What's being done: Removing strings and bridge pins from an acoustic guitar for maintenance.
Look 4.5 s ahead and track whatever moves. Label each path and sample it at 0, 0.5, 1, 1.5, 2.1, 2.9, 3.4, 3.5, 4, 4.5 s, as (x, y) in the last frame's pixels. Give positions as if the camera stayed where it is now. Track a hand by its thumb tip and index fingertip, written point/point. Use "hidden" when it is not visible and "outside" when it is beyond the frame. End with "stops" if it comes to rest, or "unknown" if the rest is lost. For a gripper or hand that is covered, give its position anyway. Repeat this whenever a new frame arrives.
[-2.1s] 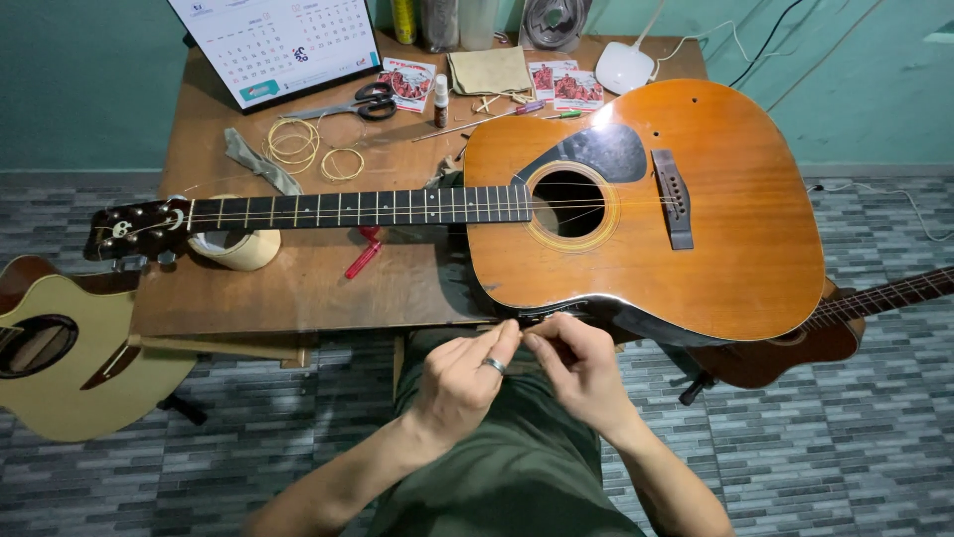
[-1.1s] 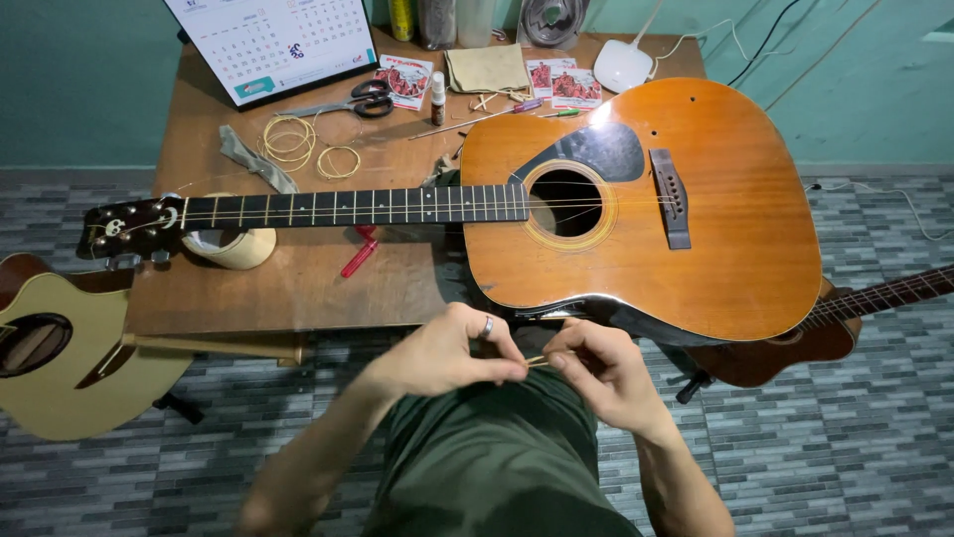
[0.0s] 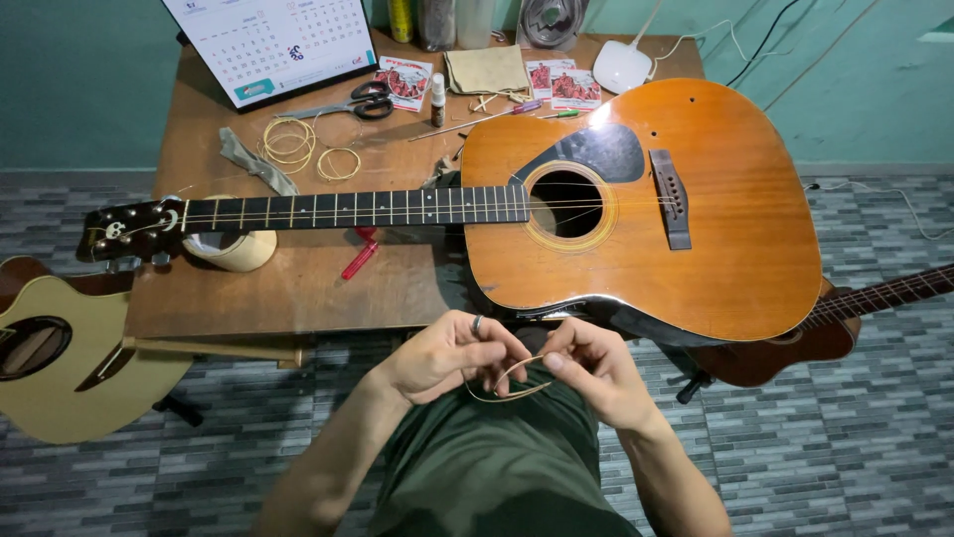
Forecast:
coiled bronze guitar string: (510, 377) (519, 357) (494, 372) (505, 345) (517, 351) (530, 363) (517, 365) (517, 360) (498, 329) (496, 307)
left hand: (508, 351)/(523, 355) (519, 380)/(511, 381) (490, 382)/(487, 381) (496, 362)/(498, 358) (512, 353)/(509, 354) (518, 359)/(528, 357) (512, 350)/(508, 353) (510, 343)/(504, 347) (468, 300)/(482, 332) (499, 328)/(513, 351)
right hand: (545, 356)/(538, 365) (527, 375)/(530, 377) (503, 378)/(510, 382) (511, 360)/(500, 356) (522, 359)/(519, 357) (544, 362)/(543, 357) (526, 352)/(523, 344) (523, 340)/(523, 330) (525, 303)/(505, 311) (514, 373)/(497, 358)

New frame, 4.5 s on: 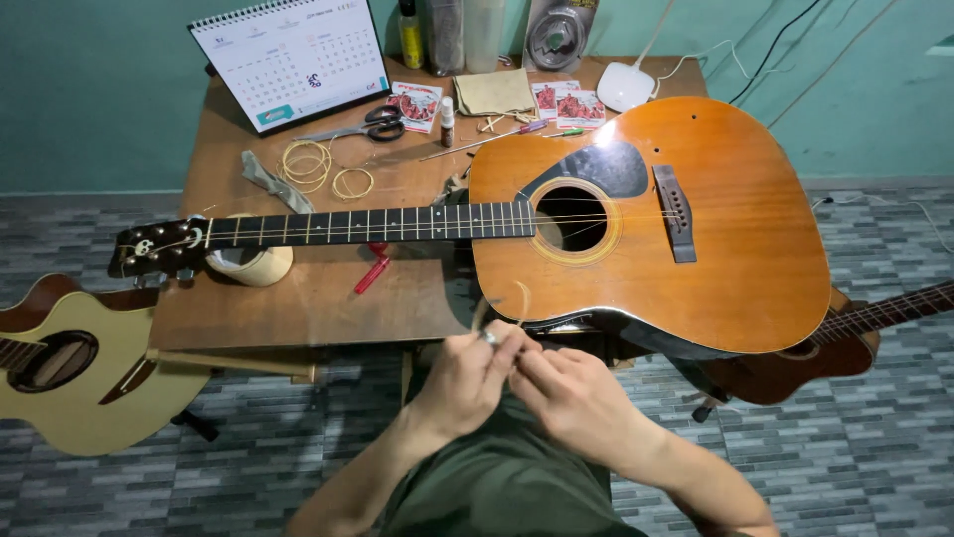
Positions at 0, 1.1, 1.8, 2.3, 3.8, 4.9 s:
coiled bronze guitar string: (502, 315) (491, 322) (526, 361) (528, 341) (531, 356) (527, 360)
left hand: (505, 335)/(519, 358) (453, 328)/(474, 362) (498, 314)/(487, 357) (500, 314)/(494, 349) (503, 326)/(511, 354) (499, 329)/(498, 355)
right hand: (520, 379)/(504, 365) (560, 365)/(538, 352) (539, 329)/(536, 351) (556, 308)/(563, 340) (536, 348)/(525, 345) (549, 351)/(530, 354)

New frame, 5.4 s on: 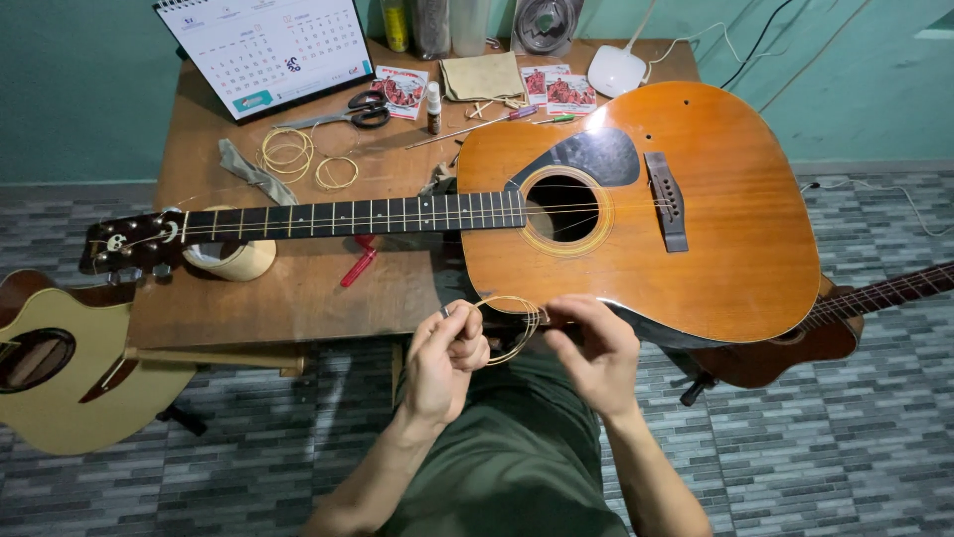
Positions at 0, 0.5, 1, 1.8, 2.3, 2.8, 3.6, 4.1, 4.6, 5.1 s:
coiled bronze guitar string: (502, 330) (515, 348) (510, 330) (514, 351) (508, 345) (505, 342) (493, 374) (486, 384) (501, 334) (515, 335)
left hand: (468, 310)/(472, 335) (478, 318)/(478, 342) (478, 331)/(494, 359) (482, 322)/(481, 355) (470, 325)/(485, 353) (492, 329)/(508, 322) (475, 338)/(477, 366) (505, 331)/(504, 359) (480, 291)/(489, 306) (462, 305)/(468, 329)
right hand: (544, 325)/(547, 301) (549, 299)/(544, 293) (544, 318)/(565, 290) (533, 329)/(532, 320) (530, 368)/(521, 336) (543, 316)/(521, 304) (540, 338)/(520, 346) (521, 374)/(522, 326) (514, 360)/(539, 295) (549, 328)/(543, 317)

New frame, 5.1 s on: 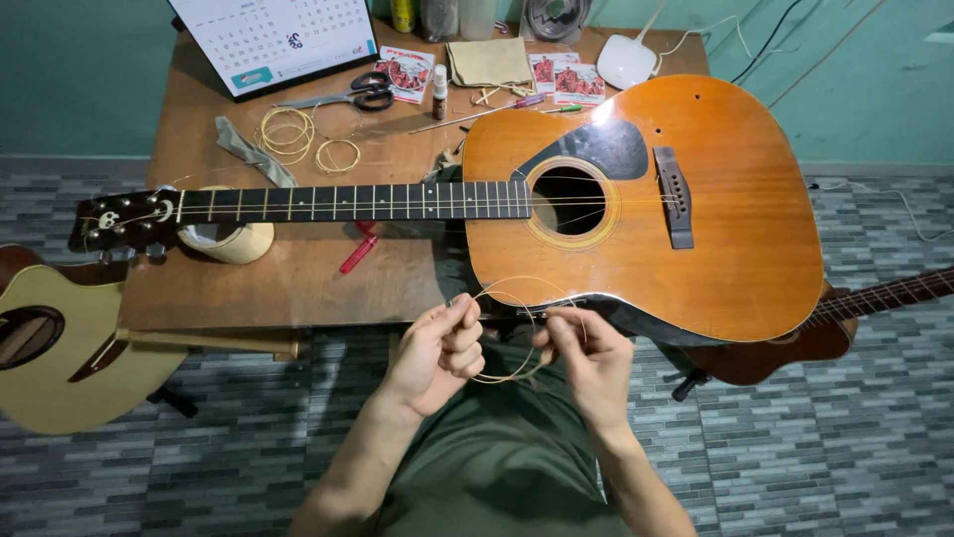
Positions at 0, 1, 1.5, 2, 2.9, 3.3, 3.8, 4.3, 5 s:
coiled bronze guitar string: (517, 330) (503, 391) (499, 381) (521, 361) (518, 353) (514, 343) (540, 313) (540, 318) (509, 311)
left hand: (465, 297)/(469, 321) (537, 346)/(502, 370) (537, 314)/(516, 365) (533, 328)/(517, 361) (507, 321)/(513, 342) (499, 315)/(498, 342) (496, 316)/(511, 345) (511, 318)/(527, 342) (470, 298)/(484, 320)
right hand: (552, 323)/(547, 312) (550, 365)/(539, 341) (547, 352)/(534, 330) (544, 344)/(535, 353) (568, 320)/(548, 318) (612, 320)/(615, 318) (552, 351)/(548, 341) (562, 324)/(564, 313) (529, 322)/(516, 308)

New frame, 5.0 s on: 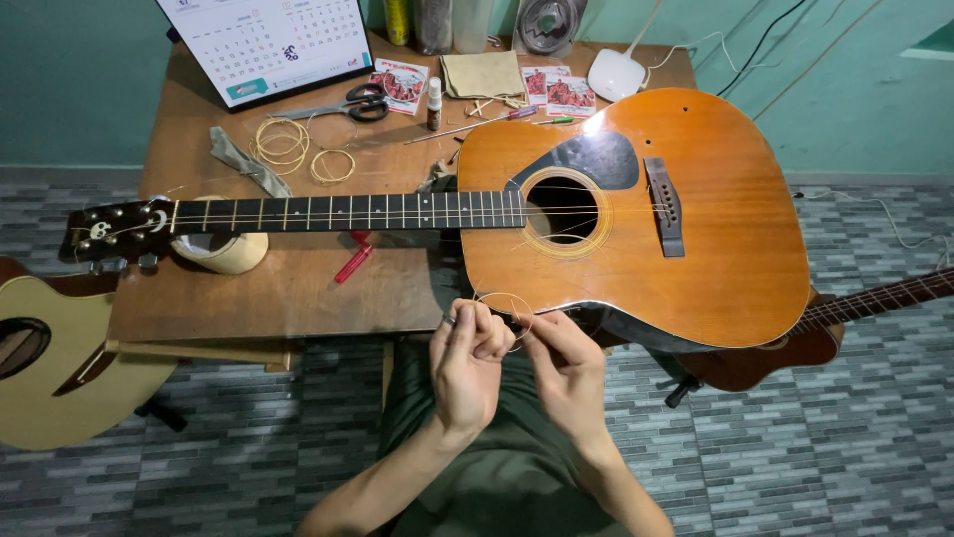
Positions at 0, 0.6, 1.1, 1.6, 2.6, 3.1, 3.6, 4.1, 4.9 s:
coiled bronze guitar string: (505, 319) (499, 315) (519, 321) (523, 329) (513, 318) (511, 327) (510, 341) (514, 346) (520, 328)
left hand: (467, 306)/(481, 328) (468, 298)/(487, 316) (486, 309)/(501, 331) (514, 324)/(509, 359) (501, 302)/(513, 287) (510, 304)/(516, 277) (504, 312)/(511, 334) (512, 322)/(522, 315) (513, 322)/(530, 307)
right hand: (525, 329)/(512, 316) (522, 333)/(513, 318) (559, 313)/(554, 301) (539, 318)/(531, 307) (546, 303)/(531, 294) (517, 307)/(513, 292) (538, 323)/(533, 307) (528, 329)/(516, 319) (539, 324)/(532, 313)

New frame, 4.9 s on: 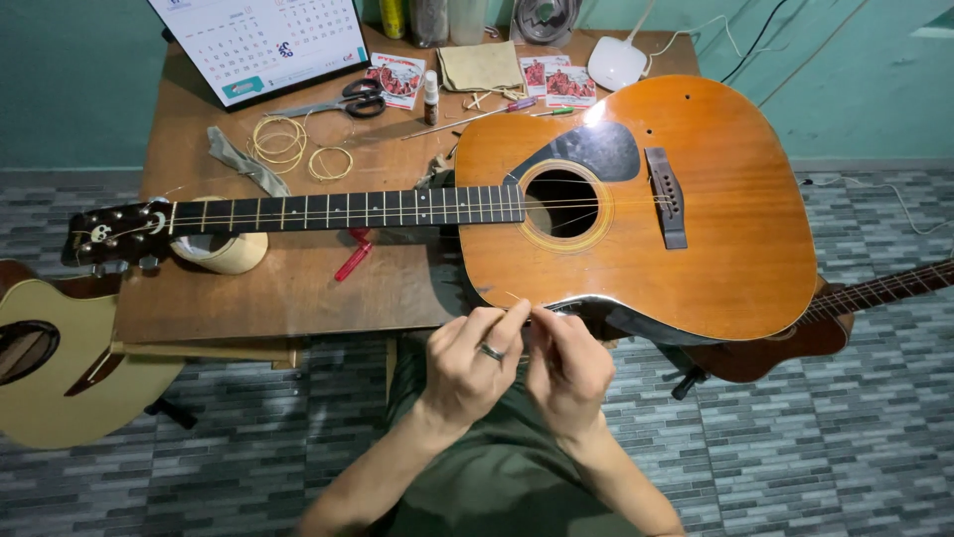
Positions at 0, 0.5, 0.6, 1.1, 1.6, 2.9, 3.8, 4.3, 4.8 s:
coiled bronze guitar string: (520, 322) (506, 366) (518, 355) (521, 343) (506, 314) (524, 324) (517, 333) (521, 318) (518, 333)
left hand: (513, 316)/(530, 301) (514, 339)/(519, 361) (522, 324)/(535, 345) (509, 329)/(521, 332) (479, 284)/(500, 302) (499, 296)/(496, 326) (506, 301)/(494, 336) (501, 291)/(516, 316) (504, 301)/(504, 332)
right hand: (540, 318)/(533, 307) (534, 345)/(519, 341) (548, 328)/(533, 327) (549, 319)/(542, 311) (535, 314)/(522, 317) (539, 297)/(529, 298) (513, 308)/(510, 312) (546, 295)/(529, 287) (546, 308)/(529, 307)

